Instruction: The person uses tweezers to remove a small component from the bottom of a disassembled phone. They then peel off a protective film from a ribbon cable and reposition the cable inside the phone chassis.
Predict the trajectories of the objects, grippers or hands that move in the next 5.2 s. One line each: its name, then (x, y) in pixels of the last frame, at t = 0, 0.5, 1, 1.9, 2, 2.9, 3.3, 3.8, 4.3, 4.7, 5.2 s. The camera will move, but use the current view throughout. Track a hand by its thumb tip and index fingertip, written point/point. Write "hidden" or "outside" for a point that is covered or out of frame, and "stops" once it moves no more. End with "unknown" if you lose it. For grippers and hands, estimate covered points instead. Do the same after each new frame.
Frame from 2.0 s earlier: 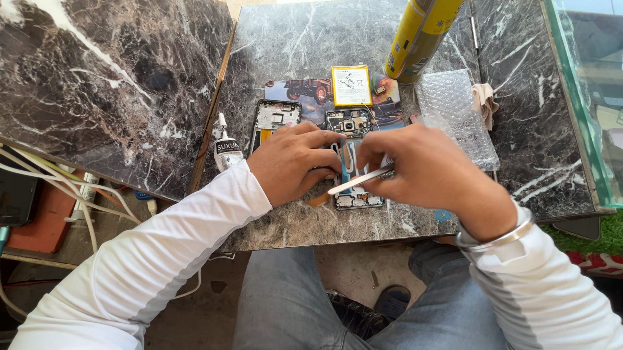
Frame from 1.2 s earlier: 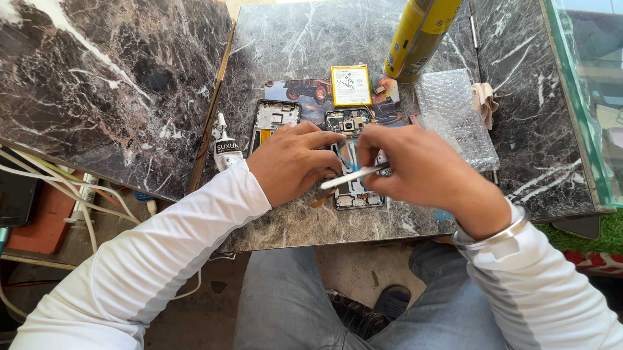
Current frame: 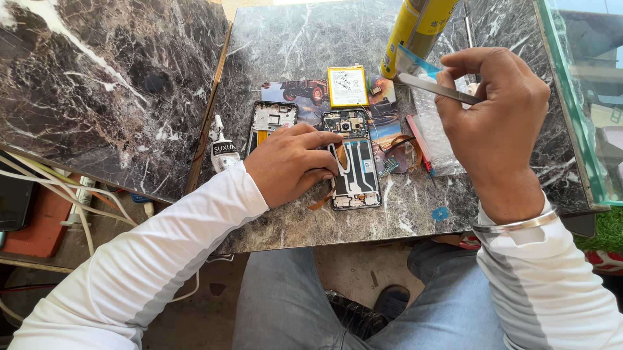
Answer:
metal tweezers: (443, 91) (442, 90) (433, 104) (420, 125) (414, 127) (405, 133) (407, 131) (408, 129) (407, 124) (409, 124) (426, 127)
clear film with wide blue edge: (417, 64) (408, 57) (333, 38) stops
left hand: (330, 177)/(332, 172) (331, 179)/(334, 172) (332, 179)/(336, 172) (327, 171)/(328, 163) (325, 169)/(329, 157) (322, 169)/(325, 162) (323, 170)/(325, 162) (324, 169)/(328, 161) (324, 170)/(326, 164) stops
right hand: (445, 75)/(452, 64) (431, 61)/(439, 63) (431, 67)/(428, 64) (374, 144)/(381, 132) (373, 145)/(381, 133) (364, 147)/(368, 138) (366, 144)/(371, 137) (366, 145)/(369, 137) (365, 141)/(369, 137) (365, 141)/(370, 138) (371, 155)/(381, 151)

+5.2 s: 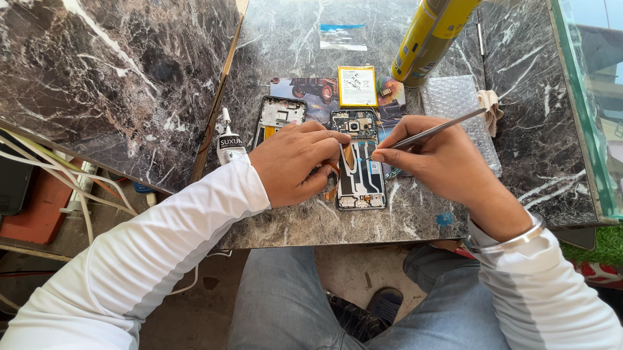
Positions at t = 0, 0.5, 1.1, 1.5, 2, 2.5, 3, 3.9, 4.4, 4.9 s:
metal tweezers: (431, 131) (430, 141) (449, 130) (420, 135) (407, 135) (404, 135) (408, 132) (413, 127) (406, 132) (410, 129)
right hand: (375, 156)/(385, 154) (375, 174)/(381, 171) (390, 163)/(393, 159) (375, 148)/(381, 137) (368, 147)/(373, 138) (367, 145)/(372, 138) stops

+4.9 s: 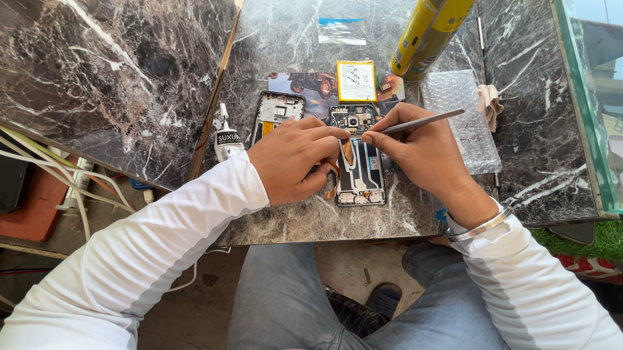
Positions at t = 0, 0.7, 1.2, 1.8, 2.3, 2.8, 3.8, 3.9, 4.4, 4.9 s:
metal tweezers: (409, 124) (420, 135) (464, 147) (487, 112) (508, 82) (389, 146) (378, 135) (379, 135) (406, 115) (420, 101)
clear film with thin blue strip: (361, 156) (360, 179) hidden hidden (446, 143) stops
orange ribbon cable: (332, 190) (332, 190) (332, 190) (332, 190) (339, 181) (347, 178) (361, 172) (361, 171) (373, 151) (350, 166)
left hand: (325, 167)/(326, 161) (323, 167)/(327, 159) (323, 167)/(322, 163) (326, 169)/(331, 161) (333, 163)/(338, 156) (339, 164)/(345, 150) (339, 167)/(351, 137) (342, 161)/(350, 138) (334, 151)/(337, 138) (336, 147)/(326, 134)
right hand: (367, 137)/(375, 135) (376, 168)/(383, 162) (434, 200)/(439, 191) (447, 156)/(431, 161) (486, 91)/(461, 86) (352, 170)/(361, 160) (359, 161)/(361, 156) (360, 160)/(362, 155) (376, 142)/(371, 137) (404, 117)/(385, 131)

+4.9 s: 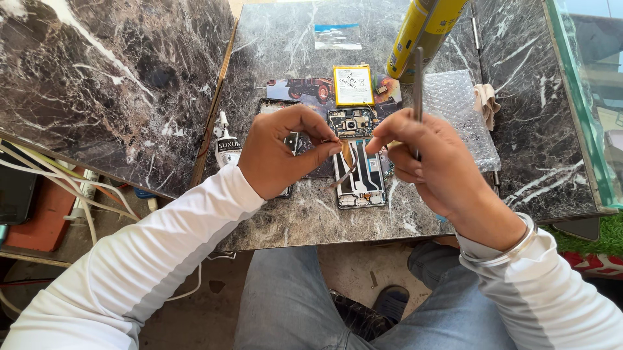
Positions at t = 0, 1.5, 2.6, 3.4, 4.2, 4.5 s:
metal tweezers: (418, 102) (385, 144) (364, 167) (362, 165) (347, 168) (352, 167)
orange ribbon cable: (350, 169) (380, 171) (371, 207) (366, 205) (358, 209) (361, 212)
left hand: (336, 150)/(326, 138) (349, 168)/(336, 157) (346, 213)/(345, 202) (344, 221)/(345, 208) (332, 217)/(337, 206) (338, 219)/(341, 207)
right hand: (402, 118)/(384, 133) (361, 163)/(357, 154) (375, 192)/(363, 184) (371, 191)/(369, 183) (360, 195)/(351, 189) (363, 197)/(357, 189)

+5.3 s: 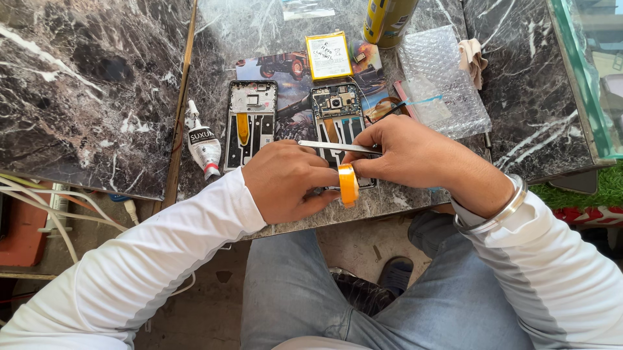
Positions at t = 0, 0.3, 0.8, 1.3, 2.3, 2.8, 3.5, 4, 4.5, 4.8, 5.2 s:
metal tweezers: (343, 147) (346, 146) (365, 118) (369, 110) (379, 106) (373, 106) (363, 124) (359, 124) (345, 132) (350, 127) (349, 124)
orange ribbon cable: (348, 184) (354, 182) (340, 169) (340, 165) (336, 149) (335, 151) (338, 150) (339, 150) (337, 151) (337, 150) (334, 146)
left hand: (328, 199)/(339, 186) (330, 198)/(336, 185) (334, 193)/(327, 187) (335, 193)/(332, 179) (343, 194)/(337, 172) (345, 194)/(334, 174) (345, 196)/(335, 176) (347, 197)/(321, 168) stops
right hand: (356, 171)/(349, 165) (357, 173)/(350, 165) (362, 139)/(359, 132) (365, 131)/(361, 124) (379, 121)/(365, 118) (374, 121)/(359, 118) (368, 141)/(357, 150) (364, 140)/(352, 146) (361, 147)/(350, 146) (358, 141)/(352, 144) (355, 138)/(346, 144)

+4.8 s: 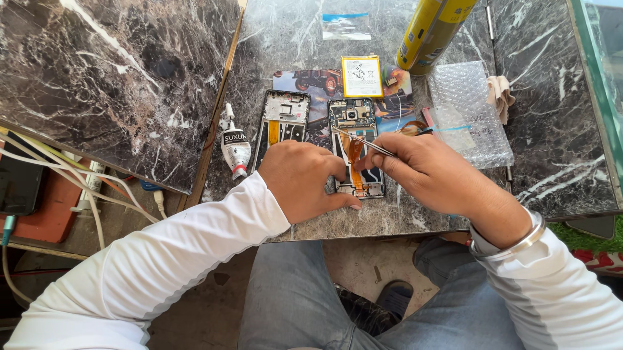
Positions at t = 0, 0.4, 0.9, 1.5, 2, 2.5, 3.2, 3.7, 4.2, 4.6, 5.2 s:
metal tweezers: (370, 145) (369, 142) (409, 116) (472, 75) (502, 85) (435, 121) (417, 144) (441, 131) (425, 148) (415, 148) (472, 93)
orange ribbon cable: (355, 165) (353, 161) (351, 153) stops
small green circuit board: (408, 162) (408, 162) (408, 162) (408, 162) (408, 162) (408, 162) (406, 160) (410, 167) (393, 186) (376, 189) (372, 185)
left hand: (358, 211)/(338, 181) (359, 212)/(338, 183) (360, 211)/(335, 182) (356, 214)/(332, 184) (360, 212)/(334, 182) (358, 213)/(338, 189) (355, 206)/(333, 189) (360, 209)/(336, 191) (359, 212)/(349, 186) (362, 213)/(351, 188) (362, 190)/(352, 182)
right hand: (377, 159)/(369, 161) (374, 156)/(364, 160) (417, 119)/(400, 127) (451, 100)/(434, 107) (496, 90)/(443, 114) (433, 134)/(419, 131) (410, 167)/(406, 131) (412, 172)/(410, 141) (405, 185)/(398, 158) (399, 183)/(391, 159) (459, 114)/(444, 106)

